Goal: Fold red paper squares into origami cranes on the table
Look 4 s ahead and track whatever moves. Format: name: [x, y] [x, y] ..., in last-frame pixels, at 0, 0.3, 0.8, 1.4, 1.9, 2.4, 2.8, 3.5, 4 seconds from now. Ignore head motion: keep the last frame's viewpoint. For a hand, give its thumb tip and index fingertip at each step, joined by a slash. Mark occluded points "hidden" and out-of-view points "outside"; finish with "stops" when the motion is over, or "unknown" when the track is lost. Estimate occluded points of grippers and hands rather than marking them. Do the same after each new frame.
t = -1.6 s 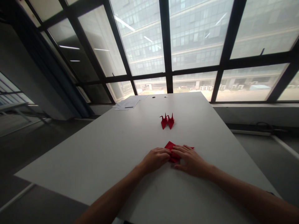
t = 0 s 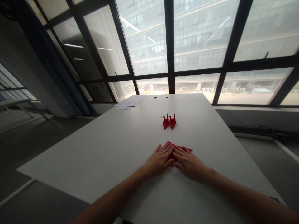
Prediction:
partly folded red origami paper: [173, 153] [172, 154] [174, 153] [174, 152] [175, 150] [175, 147] [173, 148] [175, 148] [180, 155]
left hand: [173, 160]/[175, 146] [173, 164]/[173, 147] [170, 159]/[175, 149] [173, 161]/[174, 158] [170, 155]/[174, 151] [174, 165]/[177, 150] [165, 155]/[161, 143] [173, 166]/[177, 153] [173, 162]/[176, 157]
right hand: [173, 164]/[169, 150] [173, 165]/[169, 149] [177, 158]/[171, 149] [176, 163]/[175, 161] [180, 153]/[176, 152] [177, 159]/[172, 157] [178, 158]/[172, 156] [179, 157]/[178, 154] [184, 147]/[182, 141]

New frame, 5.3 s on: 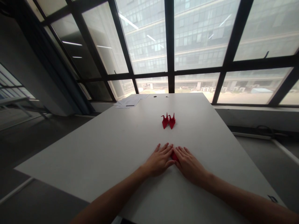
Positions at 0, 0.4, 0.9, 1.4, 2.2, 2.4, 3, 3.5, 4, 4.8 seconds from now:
partly folded red origami paper: [174, 156] [174, 154] [174, 155] [177, 154] [174, 152] [174, 152] [175, 150] [175, 149] [174, 148] [172, 153]
left hand: [175, 163]/[176, 148] [168, 159]/[167, 146] [173, 163]/[175, 148] [172, 162]/[174, 148] [169, 155]/[169, 159] [170, 158]/[170, 158] [167, 155]/[169, 149] [167, 155]/[169, 153] [167, 156]/[170, 157] [164, 153]/[170, 150]
right hand: [175, 160]/[172, 151] [173, 168]/[172, 151] [173, 169]/[172, 151] [177, 162]/[182, 147] [178, 158]/[175, 147] [178, 158]/[175, 146] [181, 153]/[175, 150] [177, 157]/[176, 152] [182, 156]/[174, 150] [182, 152]/[173, 151]

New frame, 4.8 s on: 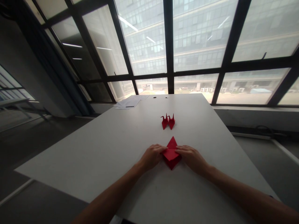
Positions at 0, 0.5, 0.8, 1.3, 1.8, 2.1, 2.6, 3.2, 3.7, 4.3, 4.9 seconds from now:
partly folded red origami paper: [172, 154] [172, 157] [170, 157] [178, 161] [179, 161] [177, 160] [176, 161] [175, 157] [174, 156] [177, 155] [177, 155]
left hand: [163, 153]/[169, 150] [166, 150]/[168, 151] [165, 147]/[166, 152] [175, 163]/[178, 150] [176, 166]/[182, 158] [176, 167]/[181, 161] [174, 168]/[179, 163] [175, 164]/[177, 150] [173, 166]/[174, 150] [177, 175]/[179, 153] [174, 179]/[180, 158]
right hand: [181, 153]/[173, 152] [178, 149]/[177, 154] [177, 154]/[174, 153] [178, 149]/[176, 142] [181, 150]/[176, 150] [180, 150]/[176, 151] [183, 147]/[181, 137] [177, 159]/[174, 144] [181, 150]/[178, 138] [176, 157]/[174, 145] [184, 147]/[178, 137]

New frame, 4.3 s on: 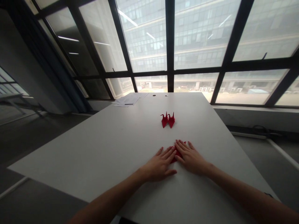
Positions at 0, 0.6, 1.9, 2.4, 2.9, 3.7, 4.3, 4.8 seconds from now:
partly folded red origami paper: [176, 154] [177, 154] [178, 151] [179, 150] [179, 150] [175, 153] [173, 148] [173, 148]
left hand: [177, 174]/[179, 152] [174, 178]/[180, 157] [173, 162]/[179, 150] [173, 164]/[179, 151] [173, 164]/[178, 151] [169, 155]/[175, 152] [171, 164]/[172, 147] [160, 151]/[155, 141]
right hand: [176, 156]/[174, 143] [184, 145]/[178, 136] [182, 150]/[181, 140] [195, 140]/[194, 131] [182, 150]/[184, 140] [179, 152]/[174, 150] [176, 163]/[171, 147] [176, 163]/[171, 147]

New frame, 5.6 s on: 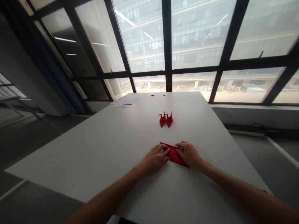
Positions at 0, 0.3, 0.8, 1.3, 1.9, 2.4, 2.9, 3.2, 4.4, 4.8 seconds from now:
left hand: [169, 159]/[172, 149] [169, 160]/[172, 150] [170, 158]/[172, 148] [172, 164]/[173, 147] [165, 153]/[162, 141] [169, 160]/[170, 146] [167, 155]/[170, 151] [167, 156]/[170, 152] [166, 148]/[168, 151] [165, 146]/[168, 147]
right hand: [178, 149]/[175, 146] [178, 150]/[173, 148] [173, 157]/[171, 157] [171, 161]/[168, 148] [170, 162]/[170, 147] [177, 157]/[182, 144] [174, 158]/[170, 149] [174, 157]/[170, 147] [176, 147]/[174, 147] [179, 144]/[176, 144]

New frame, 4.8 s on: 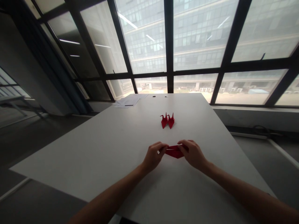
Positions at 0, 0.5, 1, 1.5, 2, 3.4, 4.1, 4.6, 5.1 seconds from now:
partly folded red origami paper: [174, 151] [172, 152] [173, 152] [172, 152] [172, 152] [172, 151] [178, 149] [176, 149] [171, 139]
left hand: [167, 147]/[170, 148] [166, 150]/[169, 147] [166, 161]/[163, 147] [170, 154]/[170, 155] [169, 156]/[170, 155] [158, 163]/[158, 150] [173, 163]/[171, 147] [171, 149]/[171, 148] [170, 142]/[169, 145]
right hand: [180, 144]/[178, 145] [171, 162]/[169, 148] [172, 162]/[172, 147] [175, 152]/[171, 148] [173, 158]/[171, 147] [172, 165]/[170, 148] [180, 154]/[184, 142] [174, 163]/[171, 149] [183, 140]/[183, 145]

